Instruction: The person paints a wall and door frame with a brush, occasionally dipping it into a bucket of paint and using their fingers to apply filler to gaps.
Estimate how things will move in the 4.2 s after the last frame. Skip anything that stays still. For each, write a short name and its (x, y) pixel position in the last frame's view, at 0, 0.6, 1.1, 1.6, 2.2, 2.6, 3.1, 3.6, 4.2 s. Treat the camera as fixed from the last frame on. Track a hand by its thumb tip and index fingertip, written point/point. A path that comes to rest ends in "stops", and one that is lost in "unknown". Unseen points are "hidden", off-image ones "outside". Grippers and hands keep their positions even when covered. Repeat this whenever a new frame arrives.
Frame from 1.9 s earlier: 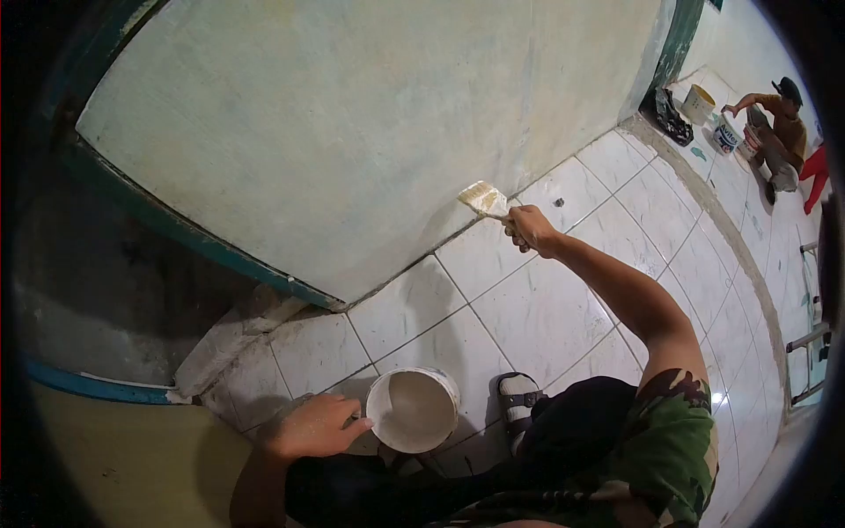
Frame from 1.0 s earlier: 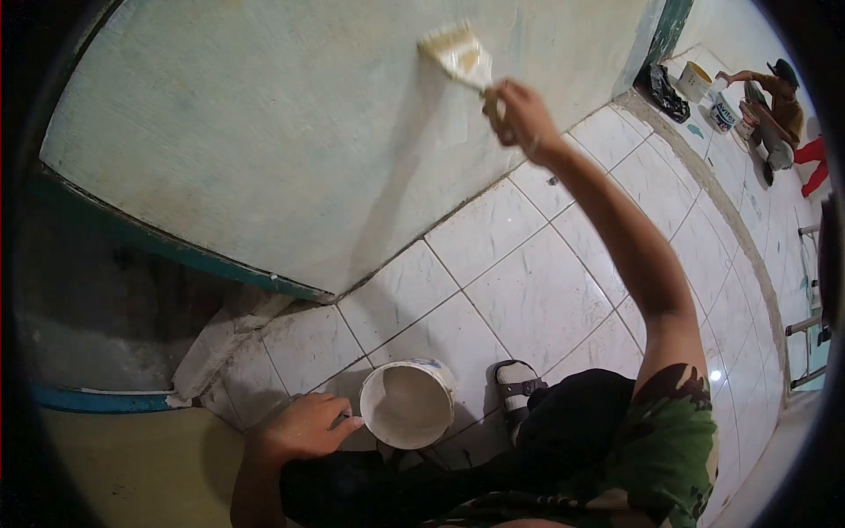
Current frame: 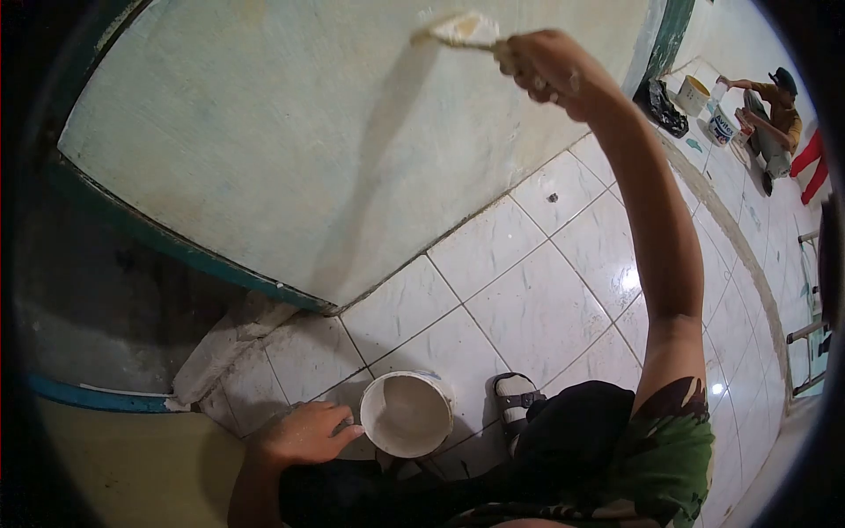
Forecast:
wide paint brush: (470, 34) (460, 147) (493, 130) (495, 148) (497, 166) (505, 147) (514, 133) (522, 119) (532, 112)
right hand: (499, 47)/(510, 70) (481, 165)/(479, 174) (513, 135)/(517, 147) outside/(541, 7) (512, 180)/(512, 188) (518, 150)/(525, 160) (571, 6)/(565, 21) (535, 135)/(532, 144) (546, 117)/(553, 128)

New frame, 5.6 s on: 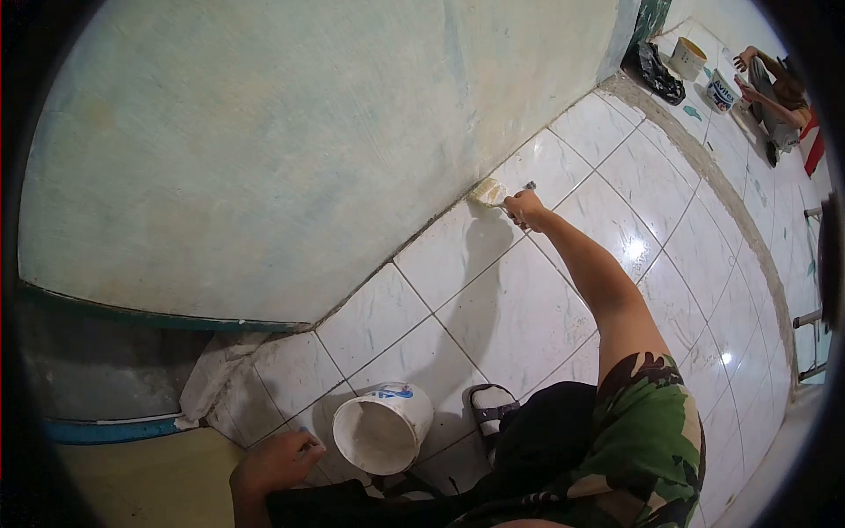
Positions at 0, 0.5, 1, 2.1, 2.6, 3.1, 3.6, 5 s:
wide paint brush: (494, 195) (500, 165) (478, 168) (342, 430) (355, 432) (366, 434) (374, 435) (245, 377)
left hand: (322, 452)/(315, 449) (321, 440)/(313, 440) (318, 466)/(311, 462) (299, 477)/(294, 459) (288, 482)/(286, 468) (286, 483)/(284, 470) (285, 480)/(283, 468) (290, 439)/(286, 430)
right hand: (505, 202)/(510, 213) (520, 173)/(523, 183) (491, 168)/(496, 179) (358, 426)/(367, 413) (377, 440)/(376, 436) (396, 431)/(388, 426) (381, 433)/(379, 428) (278, 401)/(284, 385)

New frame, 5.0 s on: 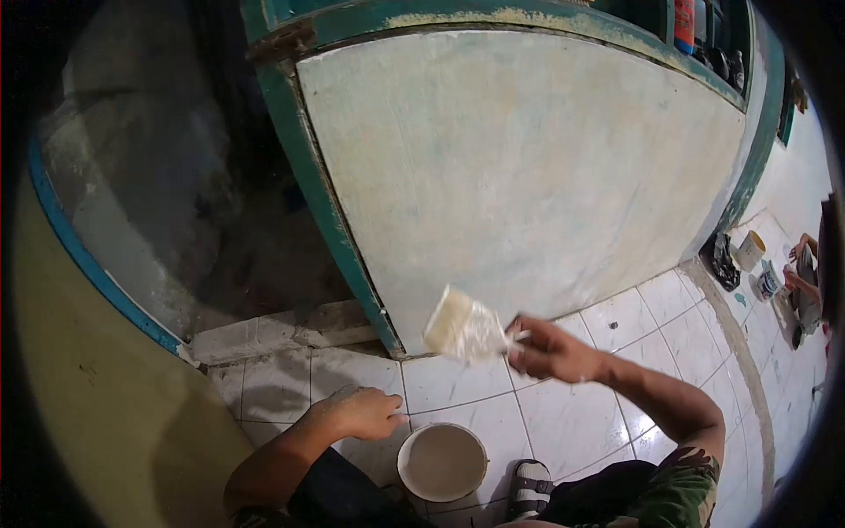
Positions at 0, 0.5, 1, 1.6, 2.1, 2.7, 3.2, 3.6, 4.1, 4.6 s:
wide paint brush: (475, 333) (543, 114) (540, 198) (532, 218) (569, 110) (569, 175) (563, 93) (545, 225) (499, 185) (481, 130)
right hand: (510, 356)/(508, 350) (574, 177)/(575, 143) (555, 247)/(557, 217) (553, 258)/(550, 235) (587, 159)/(585, 137) (595, 196)/(590, 184) (589, 136)/(586, 117) (564, 264)/(562, 244) (509, 242)/(510, 207) (508, 192)/(507, 166)

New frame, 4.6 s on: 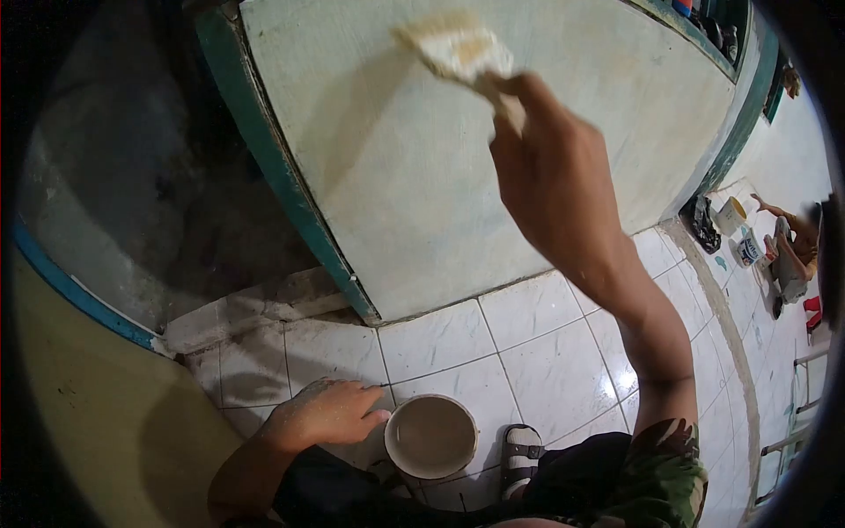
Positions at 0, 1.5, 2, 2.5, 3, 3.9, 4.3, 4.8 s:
wide paint brush: (466, 57) (423, 162) (484, 172) (521, 56) (561, 218) (637, 109) (692, 93) (629, 143)
left hand: (383, 415)/(371, 402) (371, 421)/(363, 405) (380, 420)/(370, 405) (391, 417)/(385, 398) (411, 422)/(400, 404) (426, 415)/(407, 395) (423, 415)/(400, 405) (425, 434)/(401, 416)
right hand: (501, 133)/(499, 102) (452, 223)/(445, 192) (520, 182)/(513, 170) (543, 116)/(544, 91) (581, 236)/(575, 230) (648, 150)/(646, 135) (705, 129)/(703, 117) (635, 182)/(638, 167)

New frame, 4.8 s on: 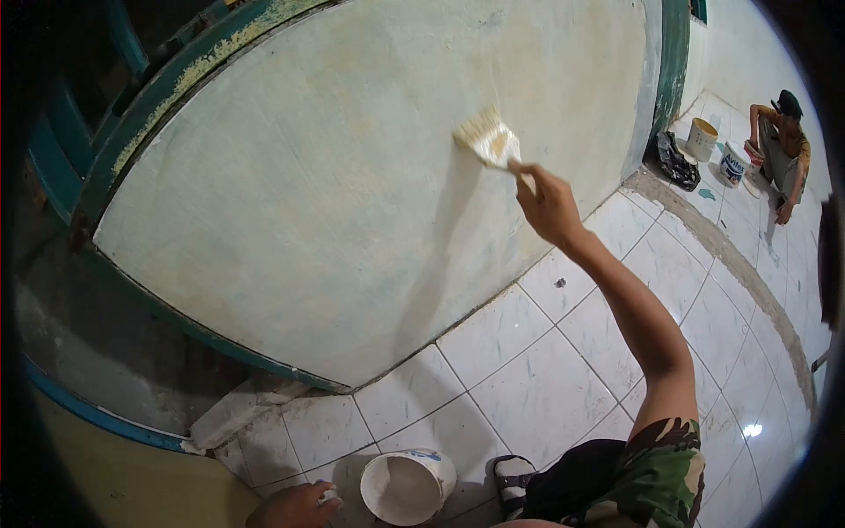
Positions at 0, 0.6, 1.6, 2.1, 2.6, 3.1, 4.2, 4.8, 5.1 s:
wide paint brush: (494, 144) (514, 110) (534, 271) (472, 358) (424, 405) (423, 400) (419, 404) (423, 399) (422, 385)
left hand: (337, 502)/(330, 487) (343, 488)/(335, 472) (342, 479)/(336, 468) (356, 497)/(352, 481) (345, 503)/(342, 486) (341, 500)/(339, 486) (333, 505)/(335, 490) (328, 506)/(332, 488) (325, 506)/(328, 488)
right hand: (519, 186)/(516, 167) (549, 123)/(541, 110) (550, 283)/(546, 272) (497, 365)/(486, 351) (453, 405)/(432, 398) (453, 402)/(432, 392) (445, 409)/(432, 395) (451, 406)/(437, 392) (445, 394)/(437, 379)

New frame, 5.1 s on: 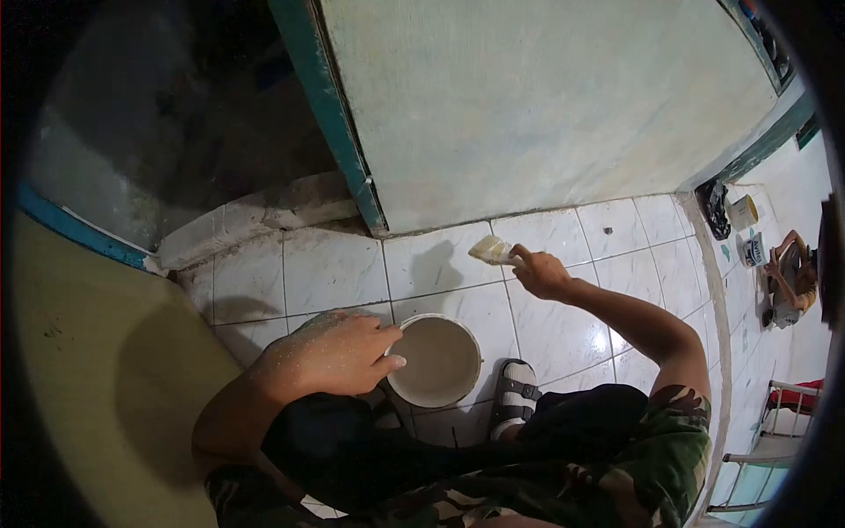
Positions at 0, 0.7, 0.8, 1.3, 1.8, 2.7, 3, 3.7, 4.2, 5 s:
wide paint brush: (496, 252) (432, 354) (426, 351) hidden hidden hidden (430, 354) (467, 329) (449, 158) outside
left hand: (396, 364)/(393, 339) (396, 352)/(383, 342) (393, 350)/(378, 342) (391, 351)/(373, 345) (392, 350)/(376, 344) (391, 355)/(374, 348) (386, 353)/(376, 342) (389, 329)/(376, 322) (410, 363)/(397, 346) (377, 424)/(378, 397)
right hand: (517, 271)/(514, 253) (464, 357)/(442, 351) (453, 358)/(430, 356) (436, 364)/(435, 361) (427, 367)/(426, 363) (438, 361)/(431, 358) (462, 360)/(445, 351) (507, 335)/(497, 331) (495, 222)/(486, 186) outside

